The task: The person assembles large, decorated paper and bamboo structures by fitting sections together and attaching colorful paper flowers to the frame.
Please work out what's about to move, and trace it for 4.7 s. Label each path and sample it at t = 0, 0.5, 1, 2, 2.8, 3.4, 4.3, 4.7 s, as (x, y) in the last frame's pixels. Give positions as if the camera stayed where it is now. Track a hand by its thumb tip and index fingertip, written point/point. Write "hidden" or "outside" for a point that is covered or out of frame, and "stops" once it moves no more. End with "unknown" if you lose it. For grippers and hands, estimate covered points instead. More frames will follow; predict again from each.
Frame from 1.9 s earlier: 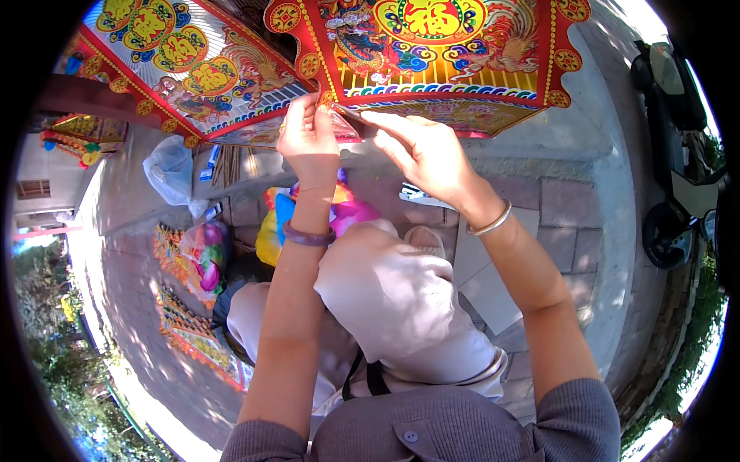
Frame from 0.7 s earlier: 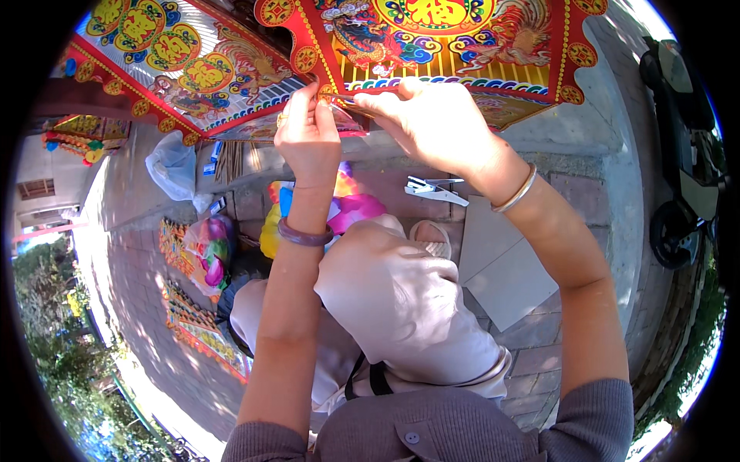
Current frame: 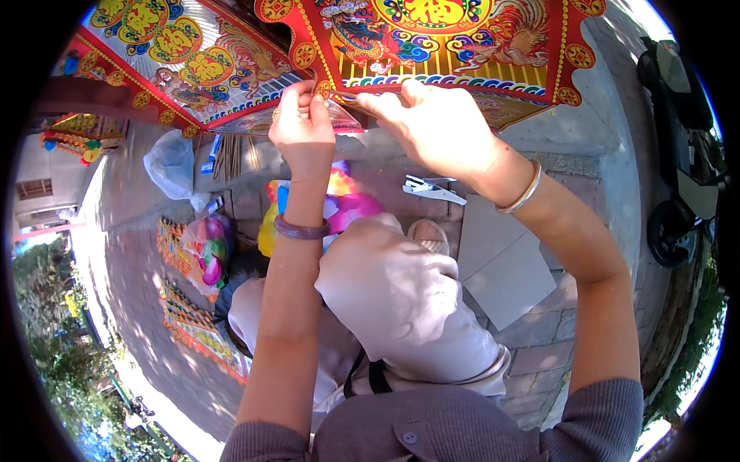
wooden-handled awl: (353, 103) (360, 111) (360, 113) (347, 106) (344, 101) (340, 102) (374, 119) (390, 107)
left hand: (316, 95)/(311, 81) (322, 98)/(313, 84) (323, 99)/(315, 84) (313, 96)/(310, 85) (309, 96)/(308, 85) (309, 97)/(309, 84) (301, 98)/(290, 87) (369, 122)/(382, 101)
right hand: (390, 121)/(371, 97) (381, 128)/(371, 107) (382, 128)/(369, 106) (375, 120)/(365, 99) (367, 118)/(358, 98) (360, 114)/(344, 92) (383, 129)/(375, 108) (409, 120)/(422, 84)

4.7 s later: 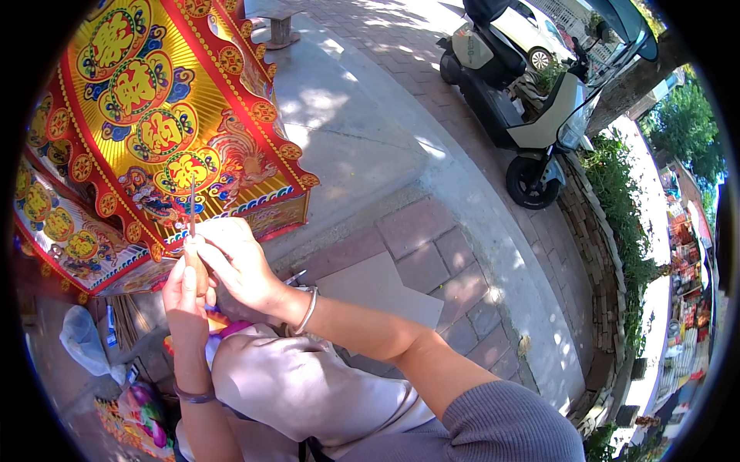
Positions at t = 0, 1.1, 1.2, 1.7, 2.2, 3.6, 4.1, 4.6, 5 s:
wooden-handled awl: (194, 248) (261, 215) (261, 216) (265, 218) (263, 219) (269, 220) stops
left hand: (187, 264)/(194, 244) (261, 226)/(253, 201) (261, 227)/(254, 201) (262, 238)/(256, 203) (261, 239)/(253, 206) (264, 238)/(262, 208) (274, 243)/(269, 213) (274, 237)/(267, 207) (270, 238)/(263, 210)
right hand: (205, 254)/(203, 224) (310, 170)/(305, 156) (310, 170)/(306, 156) (307, 173)/(306, 160) (304, 172)/(305, 160) (306, 175)/(307, 166) stops

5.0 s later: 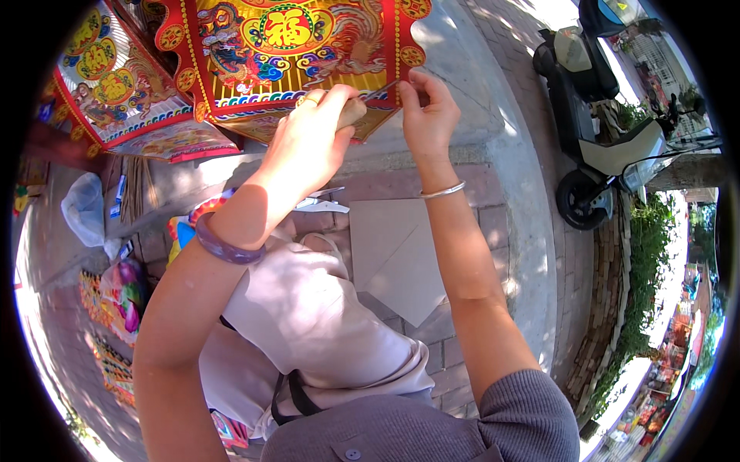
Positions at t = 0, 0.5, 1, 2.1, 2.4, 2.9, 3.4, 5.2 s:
left hand: (345, 129)/(350, 95) (338, 133)/(342, 103) (340, 131)/(344, 101) (353, 137)/(352, 107) (354, 137)/(353, 105) (361, 136)/(356, 115) (358, 131)/(355, 102) (184, 267)/(175, 268)
right hand: (401, 84)/(409, 75) (405, 88)/(409, 79) (405, 88)/(409, 77) (405, 89)/(405, 77) (401, 89)/(404, 78) (401, 89)/(405, 82) (404, 86)/(408, 78) (218, 251)/(198, 250)

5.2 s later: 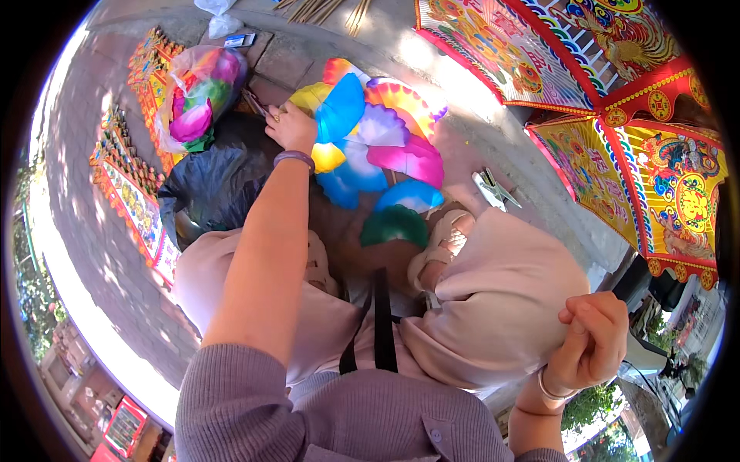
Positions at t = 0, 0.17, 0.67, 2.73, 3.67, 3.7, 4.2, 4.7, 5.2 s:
yellow paper flower with red center: (323, 141) (323, 141) (273, 134) (437, 300) (508, 266) (510, 262) (423, 293) (395, 258) (409, 247)
left hand: (304, 114)/(291, 106) (290, 113)/(279, 110) (275, 107)/(286, 95) (365, 260)/(365, 243) (413, 268)/(411, 260) (419, 274)/(418, 264) (436, 305)/(434, 298) (428, 282)/(426, 282) (411, 268)/(415, 247)
right hand: (572, 309)/(578, 305) (574, 312)/(578, 309) (546, 304)/(546, 299) (545, 350)/(605, 283) (619, 330)/(649, 305) (615, 345)/(655, 321) (528, 420)/(539, 460) (516, 403)/(527, 440) (503, 393)/(506, 436)

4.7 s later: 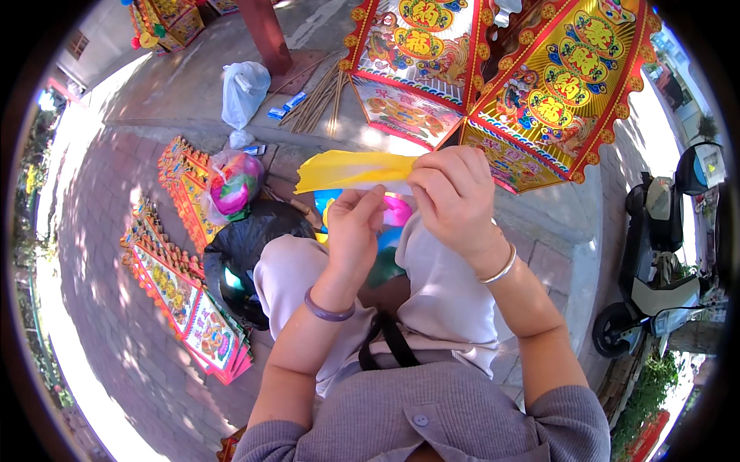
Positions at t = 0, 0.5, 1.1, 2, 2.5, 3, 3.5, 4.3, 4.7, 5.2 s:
yellow paper flower with red center: (358, 171) (362, 167) (357, 157) (349, 161) (343, 167) (352, 190) (347, 176) (336, 168) (343, 178) (337, 176)
left hand: (378, 189)/(378, 190) (369, 185)/(367, 173) (366, 188)/(368, 182) (363, 194)/(361, 186) (355, 200)/(351, 184) (351, 206)/(335, 182) (353, 201)/(346, 181) (345, 191)/(339, 177) stops
right hand: (417, 185)/(414, 174) (416, 193)/(413, 187) (410, 189)/(415, 171) (402, 197)/(397, 169) (398, 203)/(393, 172) (406, 194)/(393, 171) (402, 179)/(399, 158) (386, 181)/(385, 165) (379, 184)/(391, 157) (375, 185)/(384, 168)

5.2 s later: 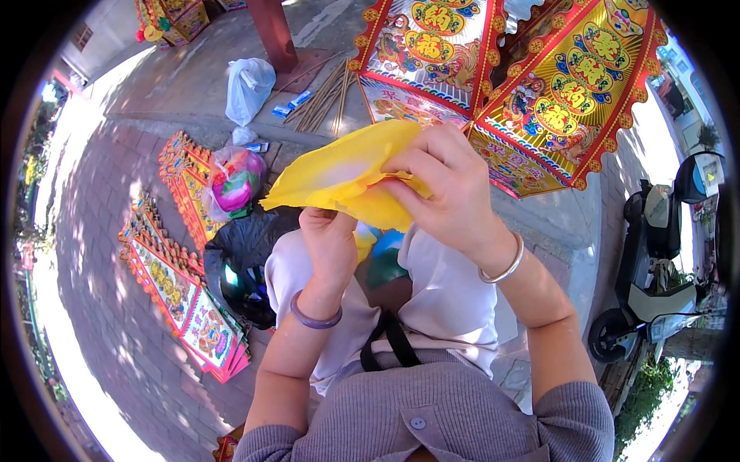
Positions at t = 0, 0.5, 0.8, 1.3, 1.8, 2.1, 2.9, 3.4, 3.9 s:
yellow paper flower with red center: (349, 176) (352, 169) (360, 179) (379, 214) (372, 219) (372, 215) (401, 226) (350, 183) (347, 185)
left hand: (356, 195)/(349, 174) (362, 205)/(355, 188) (356, 206)/(351, 188) (357, 211)/(365, 210) (365, 215)/(377, 207) (367, 215)/(374, 207) (370, 219)/(371, 216) (366, 206)/(359, 179) (345, 171)/(359, 142)
right hand: (389, 185)/(399, 169) (388, 187)/(391, 171) (386, 196)/(379, 178) (393, 213)/(392, 197) (396, 214)/(392, 199) (394, 208)/(391, 193) (395, 213)/(390, 200) (402, 175)/(392, 167) (415, 220)/(416, 206)

